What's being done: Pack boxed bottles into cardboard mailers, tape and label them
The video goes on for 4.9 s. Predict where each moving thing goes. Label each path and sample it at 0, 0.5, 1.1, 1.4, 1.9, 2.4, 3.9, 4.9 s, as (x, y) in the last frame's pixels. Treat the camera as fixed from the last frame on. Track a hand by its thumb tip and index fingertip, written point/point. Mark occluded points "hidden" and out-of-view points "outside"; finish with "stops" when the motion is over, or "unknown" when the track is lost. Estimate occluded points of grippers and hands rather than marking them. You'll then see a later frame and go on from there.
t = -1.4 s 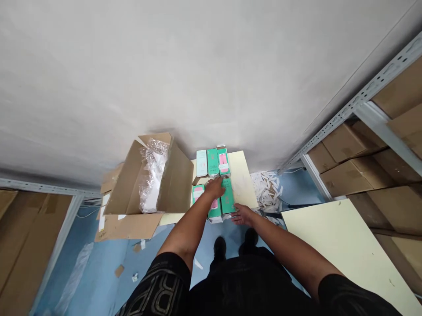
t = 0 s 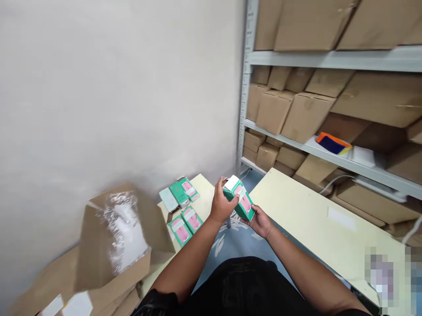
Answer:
green bottle box: (240, 198) (317, 200) (326, 205) (316, 202) (324, 207) (321, 205) (324, 210) (317, 205)
left hand: (237, 195)/(224, 177) (299, 183)/(296, 185) (307, 198)/(305, 197) (310, 203)/(312, 196) (317, 200)/(326, 197) (323, 208)/(326, 200) (320, 208)/(325, 205) (318, 206)/(316, 203)
right hand: (251, 206)/(244, 204) (337, 212)/(335, 203) (323, 213)/(327, 195) (313, 212)/(324, 196) (314, 214)/(327, 210) (318, 217)/(322, 212) (312, 218)/(318, 208) (324, 209)/(320, 205)

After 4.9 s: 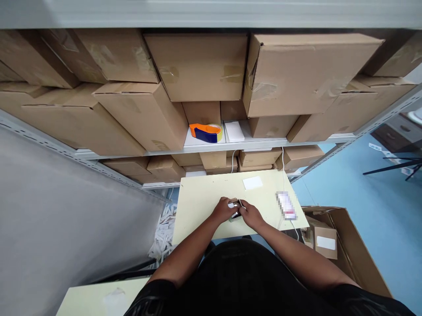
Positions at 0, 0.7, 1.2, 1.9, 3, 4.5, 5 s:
green bottle box: (235, 210) (236, 208) (231, 208) (232, 205) (222, 185) stops
pink bottle: hidden (236, 210) (233, 211) (239, 201) (233, 195) stops
left hand: (237, 208)/(234, 203) (231, 212)/(230, 200) (234, 225)/(231, 201) (236, 217)/(234, 197) (231, 208)/(230, 194) (234, 208)/(233, 196) (231, 207)/(237, 200)
right hand: (241, 208)/(237, 203) (240, 212)/(239, 208) (234, 218)/(237, 209) (243, 202)/(245, 191) (236, 179)/(234, 173) (235, 189)/(236, 182) (251, 178)/(238, 173)

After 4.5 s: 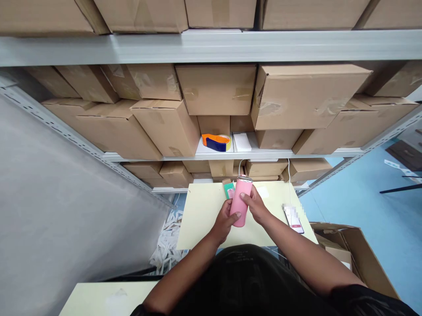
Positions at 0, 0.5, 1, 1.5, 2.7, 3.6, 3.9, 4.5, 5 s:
green bottle box: (229, 190) (229, 190) (232, 196) (231, 197) (232, 204) (234, 202) (235, 203) (232, 203) (235, 205)
pink bottle: (241, 202) (239, 203) (253, 206) (268, 216) (237, 192) (236, 202) (235, 202) hidden hidden
left hand: (240, 212)/(238, 202) (237, 211)/(242, 206) (232, 192)/(233, 191) (230, 185)/(228, 183) (230, 207)/(228, 198) (230, 207)/(228, 204) (228, 208)/(225, 197) (228, 202)/(225, 190) (230, 209)/(233, 203)
right hand: (241, 194)/(242, 188) (257, 184)/(244, 180) (259, 185)/(258, 186) (274, 197)/(276, 196) (233, 191)/(240, 182) (234, 210)/(234, 196) (243, 207)/(244, 196) (238, 214)/(234, 205) (238, 213)/(235, 208)

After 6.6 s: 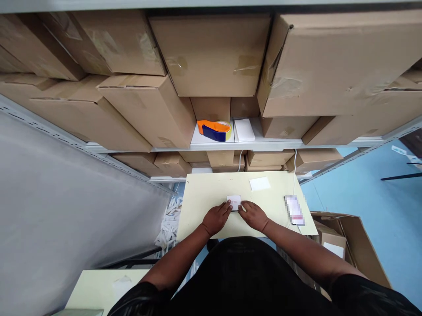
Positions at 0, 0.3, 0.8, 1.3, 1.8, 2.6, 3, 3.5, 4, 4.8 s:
green bottle box: (234, 204) (236, 204) (231, 200) (203, 179) stops
orange and blue tape dispenser: (214, 131) (214, 131) (214, 131) (214, 131) (214, 131) (255, 191) (263, 208) (269, 211) (273, 222) hidden
left hand: (228, 214)/(234, 209) (231, 215)/(229, 199) (229, 212)/(224, 196) (203, 189)/(199, 177) (193, 216)/(194, 213) (196, 229)/(199, 227) (213, 236)/(215, 234) (228, 247)/(229, 246) (207, 313)/(211, 310) outside
right hand: (242, 212)/(236, 210) (241, 214)/(241, 199) (233, 214)/(231, 199) (203, 193)/(204, 179) (218, 154)/(219, 141) (258, 204)/(261, 200) (266, 219)/(264, 217) (268, 227)/(266, 220) (242, 239)/(240, 236) outside

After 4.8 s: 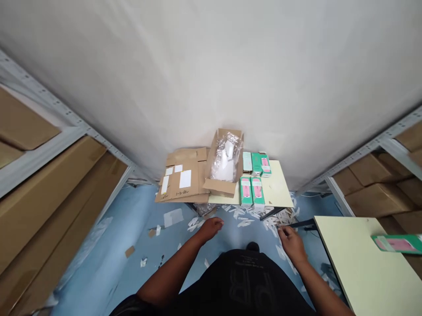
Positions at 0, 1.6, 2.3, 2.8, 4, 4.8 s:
cardboard mailer with white labels: (181, 178) (181, 177) (153, 164) (112, 110) outside outside
left hand: (224, 224)/(223, 225) (168, 191)/(165, 189) (140, 180)/(148, 178) (90, 169)/(104, 160) (379, 250)/(368, 246) (410, 227)/(420, 220)
right hand: (279, 229)/(278, 232) (200, 193)/(204, 193) (190, 199)/(195, 197) (188, 199)/(193, 195) (406, 304)/(402, 301) outside

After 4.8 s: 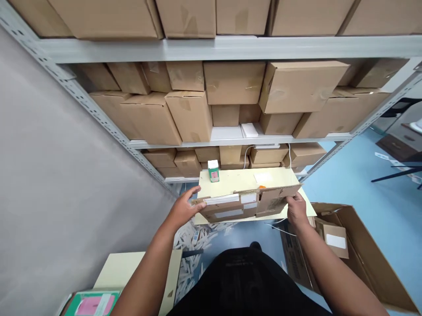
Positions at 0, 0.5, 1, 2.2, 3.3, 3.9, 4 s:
cardboard mailer with white labels: (247, 200) (239, 193) (244, 192) (245, 183) (244, 183) (235, 191) (233, 193)
left hand: (206, 204)/(202, 188) (218, 194)/(210, 188) (217, 189)/(216, 190) (220, 196)/(226, 190) (224, 185)/(223, 183) (222, 185)/(222, 182) (219, 190)/(220, 186)
right hand: (284, 198)/(285, 192) (266, 193)/(262, 185) (269, 189)/(262, 185) (262, 163)/(267, 172) (262, 183)/(263, 176) (251, 197)/(252, 188) (249, 196)/(251, 188)

